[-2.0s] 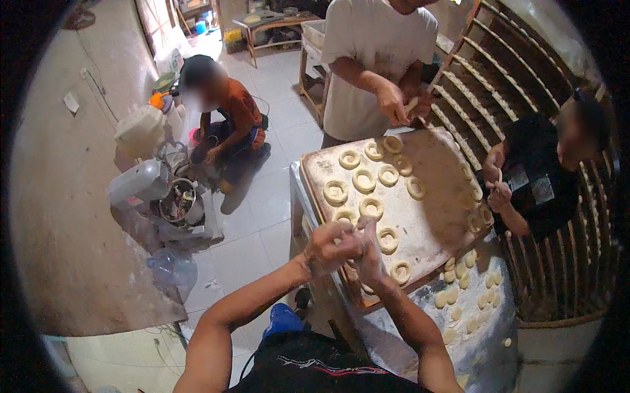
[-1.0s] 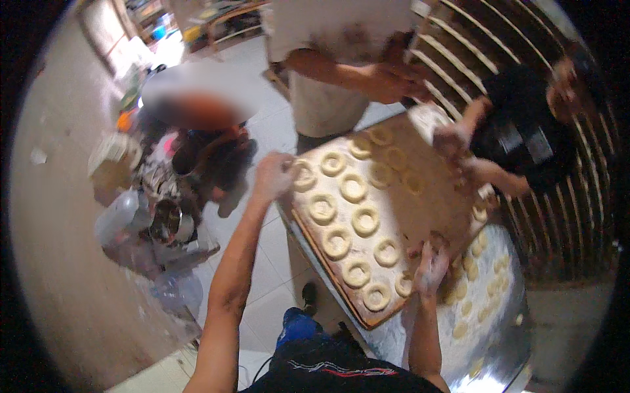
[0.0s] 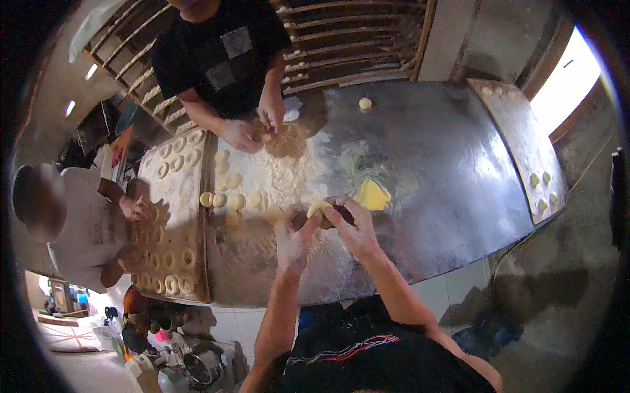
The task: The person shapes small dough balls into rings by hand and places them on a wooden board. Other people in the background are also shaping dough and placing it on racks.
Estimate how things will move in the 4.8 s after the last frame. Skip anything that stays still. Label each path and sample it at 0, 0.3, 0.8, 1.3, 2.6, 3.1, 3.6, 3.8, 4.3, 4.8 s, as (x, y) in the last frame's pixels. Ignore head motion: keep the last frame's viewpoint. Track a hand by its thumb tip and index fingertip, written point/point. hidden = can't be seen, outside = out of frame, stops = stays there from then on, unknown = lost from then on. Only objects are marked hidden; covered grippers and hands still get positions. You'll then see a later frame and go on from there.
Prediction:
dough piece: (319, 211) (316, 227) (319, 231) (315, 241) (268, 266) (194, 239) (188, 232) stops
dough piece: hidden hidden hidden hidden hidden hidden (236, 203) (264, 199) (309, 234) (292, 245)
left hand: (314, 216)/(308, 211) (315, 226)/(305, 205) (306, 222)/(305, 194) (287, 223)/(267, 203) (262, 275)/(242, 262) (168, 236)/(163, 226) (263, 221)/(257, 212) (283, 213)/(275, 205) (308, 242)/(300, 221) (291, 237)/(260, 201)
right hand: (332, 212)/(328, 207) (317, 227)/(319, 218) (316, 237)/(326, 199) (321, 250)/(325, 232) (267, 262)/(265, 254) (188, 232)/(188, 221) (328, 239)/(337, 229) (334, 251)/(339, 242) (312, 237)/(312, 232) (293, 246)/(297, 223)

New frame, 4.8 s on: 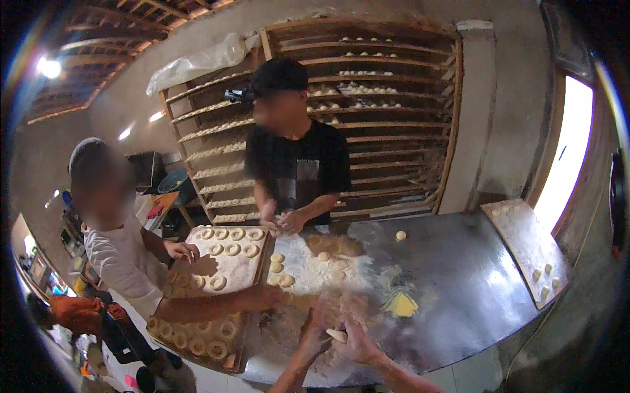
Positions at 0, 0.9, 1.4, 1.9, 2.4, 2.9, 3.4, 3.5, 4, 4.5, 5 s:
dough piece: (337, 335) (343, 337) (356, 339) (340, 337) (271, 334) (214, 305) stops
dough piece: hidden hidden hidden hidden (302, 300) (302, 300) (302, 300) (302, 300) (314, 323) (328, 346) (320, 343)
left hand: (336, 329)/(320, 297) (330, 324)/(310, 308) (342, 319)/(322, 301) (324, 318)/(313, 302) (263, 328)/(252, 314) (203, 295)/(200, 286) (233, 318)/(233, 312) (239, 320)/(239, 314) (319, 355)/(320, 339) (327, 346)/(322, 341) (308, 336)/(302, 309)
right hand: (335, 337)/(343, 320) (343, 340)/(344, 326) (352, 340)/(353, 325) (342, 322)/(344, 316) (266, 327)/(266, 326) (213, 298)/(216, 289) (322, 306)/(330, 295) (318, 303)/(326, 291) (337, 345)/(348, 334) (341, 346)/(344, 342) (316, 343)/(317, 334)

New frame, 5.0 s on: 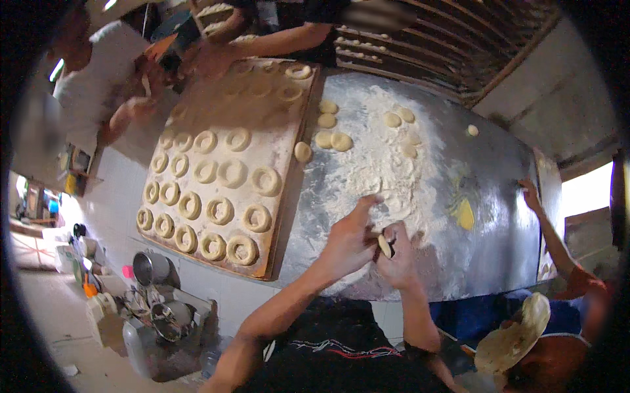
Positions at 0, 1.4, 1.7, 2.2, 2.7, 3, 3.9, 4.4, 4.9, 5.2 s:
dough piece: (385, 246) (391, 288) (365, 268) (311, 225) (300, 213) (277, 158) (274, 145) stops
dough piece: hidden hidden hidden hidden hidden hidden (313, 157) (346, 191) (383, 231) (378, 240)
left hand: (377, 238)/(380, 199) (375, 268)/(369, 241) (353, 261)/(351, 233) (292, 210)/(294, 188) (284, 204)/(280, 182) (261, 136)/(263, 125) (285, 131)/(272, 116) (378, 226)/(385, 204) (388, 231)/(384, 213) (374, 225)/(375, 186)
right hand: (382, 246)/(389, 237) (396, 300)/(396, 283) (376, 269)/(373, 254) (317, 215)/(304, 215) (297, 207)/(293, 193) (280, 142)/(284, 130) (325, 181)/(323, 157) (405, 245)/(414, 242) (391, 234)/(392, 225) (376, 238)/(389, 230)

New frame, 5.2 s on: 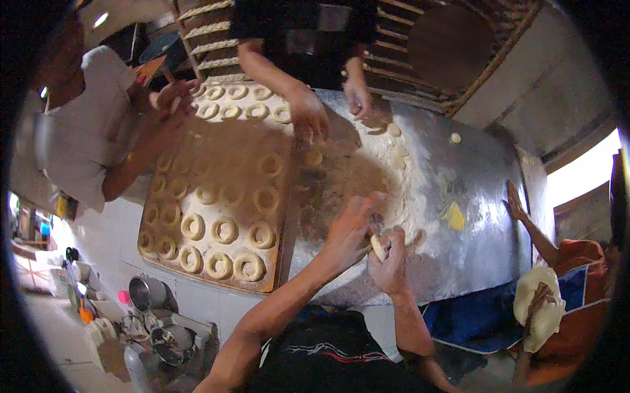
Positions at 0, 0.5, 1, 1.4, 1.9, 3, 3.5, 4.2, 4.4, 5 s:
dough piece: (377, 247) (386, 245) (396, 260) (383, 268) (324, 211) (291, 201) (281, 142) (279, 136) stops
left hand: (372, 234)/(371, 197) (365, 225)/(348, 211) (378, 246)/(361, 221) (376, 263)/(375, 251) (301, 187)/(307, 181) (280, 184)/(278, 169) (255, 111)/(263, 105) (157, 168)/(161, 158) (142, 213)/(145, 204) (201, 277)/(202, 263)
right hand: (375, 246)/(387, 237) (387, 259)/(390, 247) (426, 254)/(406, 250) (425, 251)/(389, 245) (338, 200)/(332, 199) (294, 182)/(282, 179) (282, 117)/(286, 109) (406, 228)/(413, 220) (399, 218)/(415, 207) (411, 210)/(414, 208)

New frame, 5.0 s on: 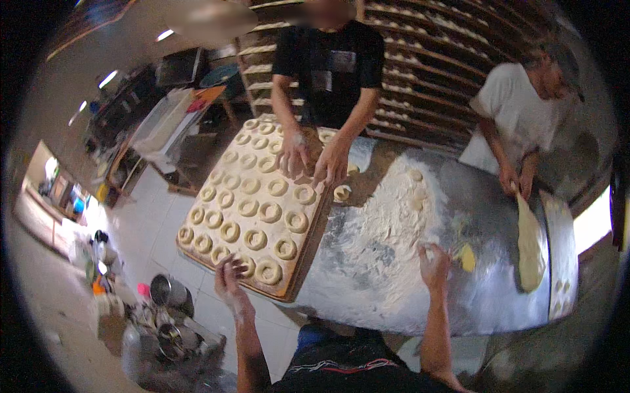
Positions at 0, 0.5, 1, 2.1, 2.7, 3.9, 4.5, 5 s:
dough disc: hidden hidden hidden (203, 241) (189, 234) (396, 278) (383, 284) (372, 287)
dough disc: hidden hidden hidden (211, 225) (223, 227) (379, 283) (380, 289) (370, 294)
left hand: (227, 265)/(230, 256) (307, 304)/(309, 295) (273, 332)/(275, 325) (201, 245)/(195, 232) (198, 232)/(194, 231) (285, 278)/(277, 258) (293, 284)/(286, 262) (313, 239)/(308, 215)
right hand: (422, 247)/(426, 246) (417, 237)/(415, 228) (407, 243)/(408, 227) (215, 222)/(209, 214) (227, 232)/(232, 218) (402, 272)/(398, 271) (393, 279)/(391, 278) (379, 283)/(379, 284)

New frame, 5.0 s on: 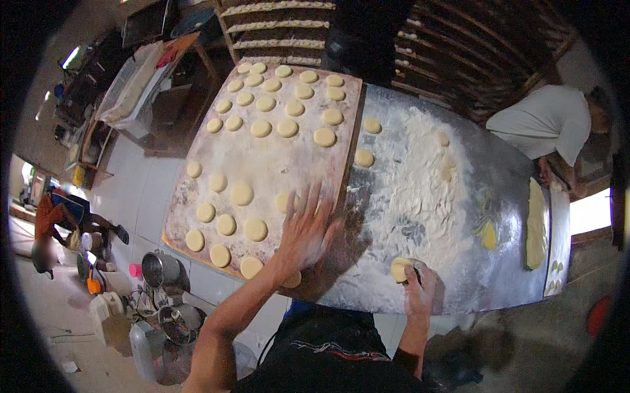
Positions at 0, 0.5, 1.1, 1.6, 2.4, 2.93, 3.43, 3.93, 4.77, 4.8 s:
dough disc: (402, 269) (402, 265) (412, 241) (424, 238) (381, 234) (406, 260) (378, 266) (196, 235) (177, 230) (177, 230)
dough disc: (399, 276) (400, 271) (411, 269) stops
left hand: (338, 220)/(328, 189) (371, 191)/(363, 169) (415, 246)/(411, 225) (415, 244)/(406, 198) (355, 214)/(334, 195) (385, 248)/(367, 231) (367, 276)/(345, 257) (186, 245)/(178, 228) (204, 246)/(190, 226) (206, 247)/(193, 226)
right hand: (410, 267)/(407, 265) (410, 260)/(410, 258) (427, 245)/(422, 238) (423, 242)/(430, 225) (386, 242)/(387, 212) (416, 268)/(414, 242) (379, 261)/(375, 243) (204, 247)/(195, 229) (220, 210)/(199, 203) (220, 212)/(200, 205)

